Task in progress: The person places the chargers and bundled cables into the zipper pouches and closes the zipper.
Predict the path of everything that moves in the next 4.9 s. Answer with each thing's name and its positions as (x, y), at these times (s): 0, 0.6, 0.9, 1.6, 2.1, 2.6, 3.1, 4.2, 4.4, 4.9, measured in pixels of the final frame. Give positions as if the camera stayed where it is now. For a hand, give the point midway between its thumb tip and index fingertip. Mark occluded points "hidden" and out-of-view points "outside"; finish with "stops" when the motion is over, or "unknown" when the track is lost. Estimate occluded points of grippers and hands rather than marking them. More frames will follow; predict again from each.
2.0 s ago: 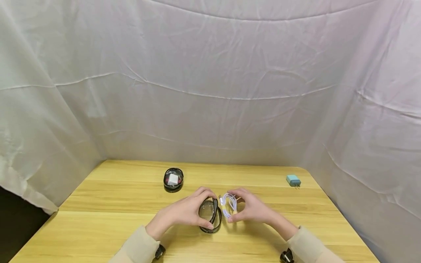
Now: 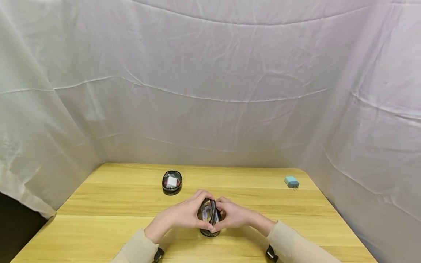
teal charger plug: (291, 182) (291, 182) (291, 182) (291, 182) (292, 181) (292, 182) (288, 183) (265, 192) (261, 193) (246, 202)
right hand: (211, 221) (215, 213) (228, 201) (266, 183) (288, 178) (295, 182) (290, 184) (265, 192) (261, 193) (247, 203)

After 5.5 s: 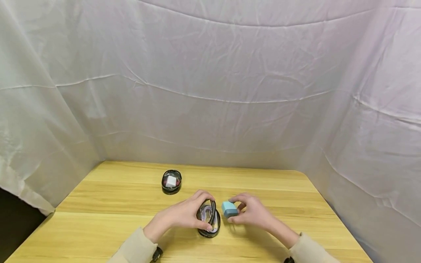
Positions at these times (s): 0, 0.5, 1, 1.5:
teal charger plug: (230, 210) (219, 212) (210, 215) (206, 213)
right hand: (230, 211) (219, 214) (214, 217) (214, 216)

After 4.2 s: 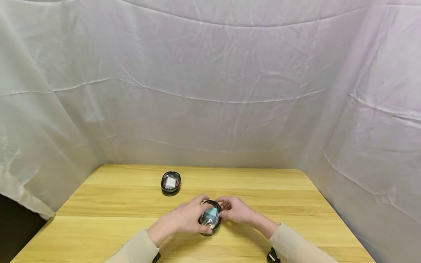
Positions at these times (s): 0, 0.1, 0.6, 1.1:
left hand: (215, 219) (213, 219) (208, 218) (204, 214)

